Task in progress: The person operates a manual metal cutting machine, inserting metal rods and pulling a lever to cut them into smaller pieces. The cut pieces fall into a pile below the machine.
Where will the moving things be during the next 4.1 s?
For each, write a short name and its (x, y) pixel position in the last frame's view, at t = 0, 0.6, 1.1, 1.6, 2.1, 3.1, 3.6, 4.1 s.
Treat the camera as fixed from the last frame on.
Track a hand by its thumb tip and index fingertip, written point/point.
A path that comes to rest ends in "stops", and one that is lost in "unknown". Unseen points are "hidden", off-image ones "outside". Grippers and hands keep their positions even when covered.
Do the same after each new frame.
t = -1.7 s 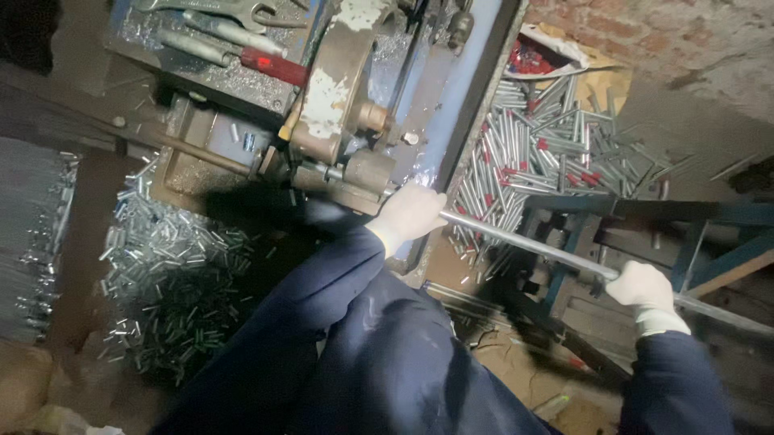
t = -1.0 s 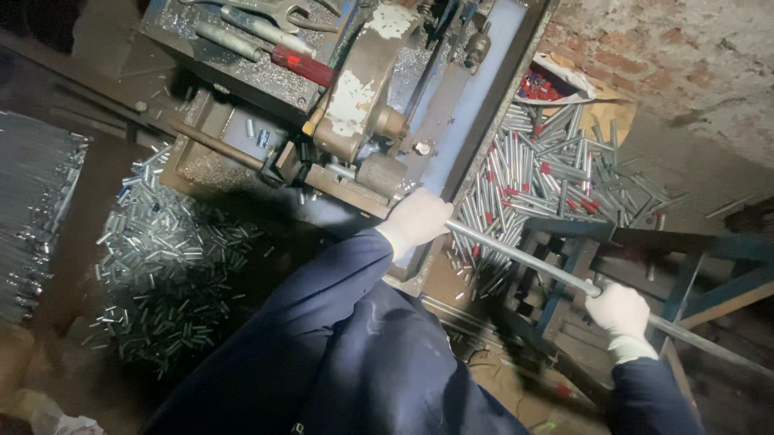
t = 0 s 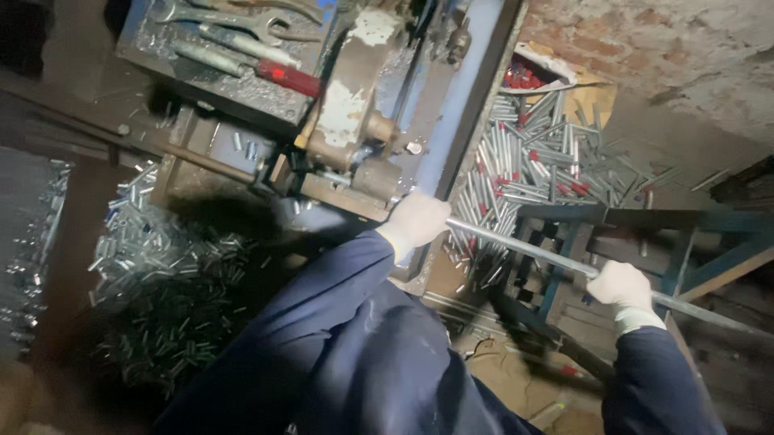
long silver metal rod: (550, 257) (540, 247) (549, 256) (550, 256) (546, 242) (554, 263) (551, 262) (545, 255)
right hand: (590, 278)/(604, 283) (599, 277)/(601, 271) (574, 259)/(584, 267) (573, 275)/(582, 273) (579, 272)/(578, 266) (597, 287)/(609, 290) (587, 280)/(611, 283) (597, 281)/(615, 284)

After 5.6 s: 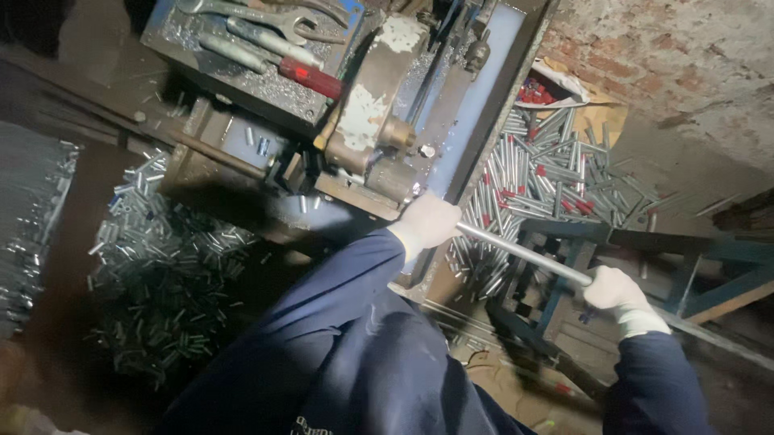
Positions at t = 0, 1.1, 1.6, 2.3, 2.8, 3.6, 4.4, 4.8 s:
right hand: (583, 293)/(587, 289) (599, 301)/(621, 307) (596, 299)/(602, 302) (596, 300)/(612, 302) (600, 293)/(605, 279) (580, 295)/(591, 294) (605, 286)/(615, 270) (599, 305)/(609, 302)

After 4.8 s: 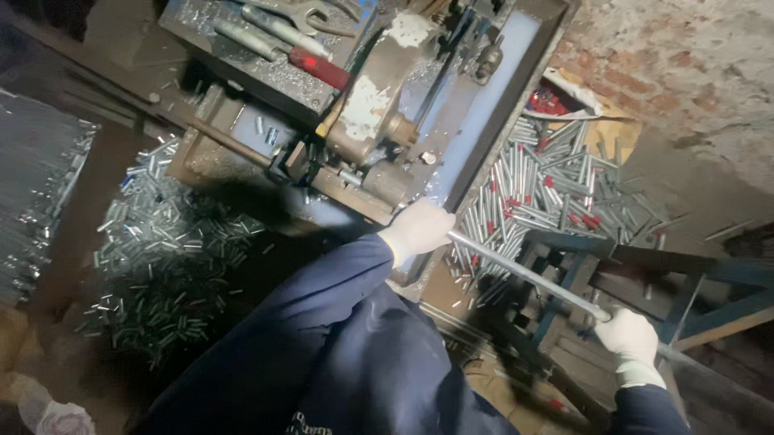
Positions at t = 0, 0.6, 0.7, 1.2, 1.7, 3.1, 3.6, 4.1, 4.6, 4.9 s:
long silver metal rod: (554, 289) (551, 288) (554, 290) (553, 288) (547, 279) (552, 283) (549, 268) (551, 286) (551, 287) (547, 282)
right hand: (592, 318)/(603, 315) (579, 307)/(587, 312) (587, 307)/(594, 313) (584, 310)/(603, 318) (590, 307)/(608, 315) (572, 303)/(583, 304) (579, 304)/(586, 301) (602, 307)/(611, 318) (591, 315)/(595, 315) (586, 313)/(603, 313)

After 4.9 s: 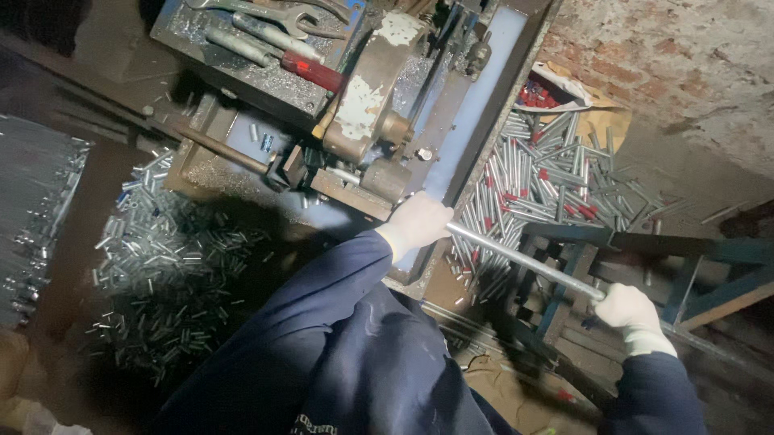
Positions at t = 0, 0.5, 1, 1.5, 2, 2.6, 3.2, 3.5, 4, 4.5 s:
right hand: (592, 302)/(609, 301) (600, 301)/(612, 303) (576, 285)/(600, 287) (568, 295)/(581, 296) (574, 282)/(582, 283) (606, 305)/(613, 298) (598, 300)/(606, 300) (591, 285)/(598, 299) (582, 295)/(604, 299) (593, 296)/(611, 303)

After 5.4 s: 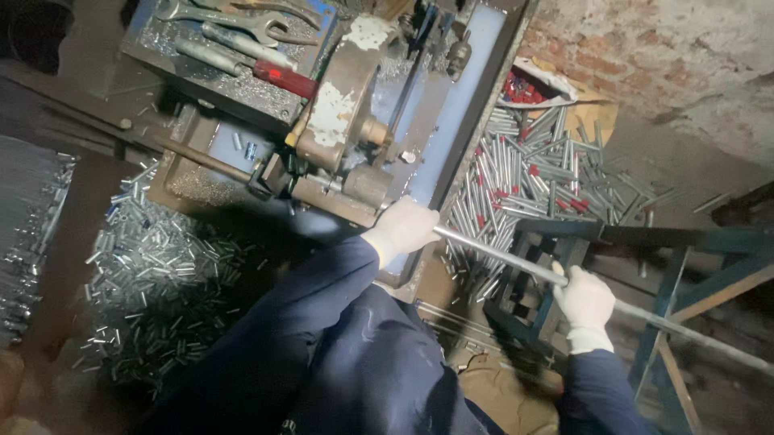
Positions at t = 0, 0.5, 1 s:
long silver metal rod: (542, 273) (543, 262) (541, 253)
left hand: (441, 237)/(427, 230) (443, 228)/(435, 223) (448, 221)/(433, 213)

